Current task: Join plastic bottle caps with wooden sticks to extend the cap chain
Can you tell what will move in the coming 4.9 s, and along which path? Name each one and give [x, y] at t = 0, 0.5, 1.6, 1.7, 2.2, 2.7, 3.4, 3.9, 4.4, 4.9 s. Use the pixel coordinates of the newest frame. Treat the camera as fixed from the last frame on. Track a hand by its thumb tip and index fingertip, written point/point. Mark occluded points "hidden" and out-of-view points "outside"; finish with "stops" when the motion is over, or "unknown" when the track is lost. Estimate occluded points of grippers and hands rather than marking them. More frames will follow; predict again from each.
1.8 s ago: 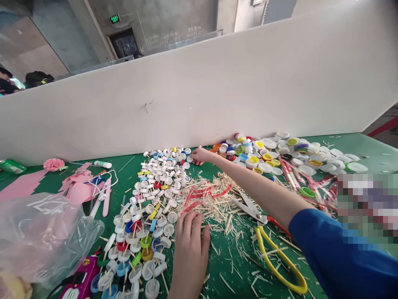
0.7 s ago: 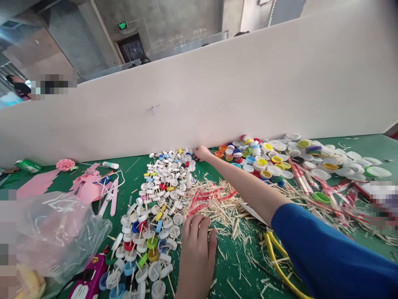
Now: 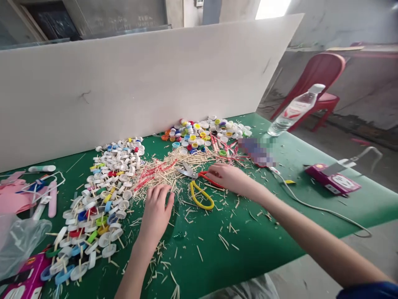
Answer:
red utility knife: hidden [243, 186] [235, 179] [235, 178] [235, 167] [225, 185] [209, 201] [207, 203] [199, 215] [190, 215]
yellow-handled scissors: [199, 192] [198, 193] [202, 199] [203, 201] [204, 207] stops
thin wooden stick: hidden hidden hidden hidden hidden hidden [184, 196] [177, 190] [179, 192] [176, 190]
left hand: [172, 196]/[174, 189] [177, 186]/[175, 185] [203, 203]/[199, 196] [197, 197]/[193, 190] [172, 177]/[173, 176] unknown
right hand: [207, 175]/[211, 179] [205, 193]/[201, 195] [226, 177]/[231, 174] [230, 175]/[232, 172] [235, 169]/[232, 164] [222, 178]/[219, 174] [211, 190]/[205, 184] [209, 192]/[204, 186] [203, 204]/[190, 196] [199, 205]/[182, 197]

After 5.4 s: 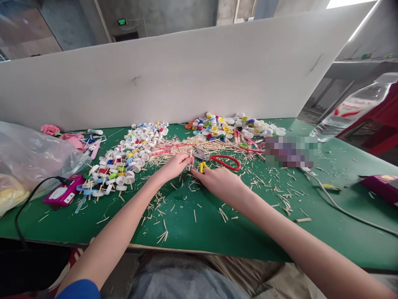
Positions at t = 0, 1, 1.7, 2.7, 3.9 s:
red utility knife: [192, 173] [200, 177] [192, 174] [190, 171] [191, 169]
yellow-handled scissors: [202, 167] [202, 167] [214, 163] stops
thin wooden stick: [190, 159] [180, 150] [184, 160] [186, 160] [181, 157]
left hand: [194, 157]/[192, 165] [185, 151]/[180, 159] [189, 157]/[182, 165] [190, 157]/[187, 166] [187, 157]/[179, 165]
right hand: [210, 178]/[193, 170] [201, 179]/[198, 168] [205, 178]/[193, 169] [198, 178]/[189, 169] [197, 173]/[190, 166]

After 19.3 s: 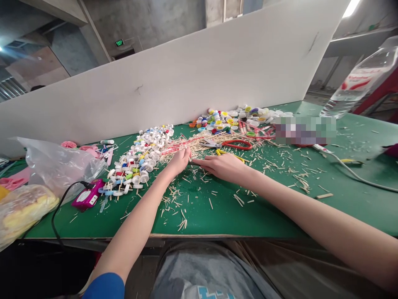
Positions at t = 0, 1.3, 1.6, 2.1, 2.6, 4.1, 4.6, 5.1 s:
red utility knife: [197, 164] [197, 166] [199, 166] [197, 163] [198, 164] [208, 166] [218, 165] [217, 167]
thin wooden stick: [188, 153] [188, 153] [182, 146] [187, 150] [186, 149] [187, 146] hidden hidden
left hand: [189, 146]/[189, 157] [191, 147]/[189, 157] [186, 144]/[184, 152] [190, 147]/[190, 156] [192, 148]/[187, 156] [190, 141]/[191, 151] [193, 138]/[194, 140] [204, 121]/[204, 124]
right hand: [204, 166]/[193, 159] [204, 168]/[194, 162] [204, 168]/[194, 162] [208, 164]/[193, 157] [204, 165]/[193, 160] [209, 163]/[203, 160] [217, 153]/[219, 158] [217, 159]/[222, 163]

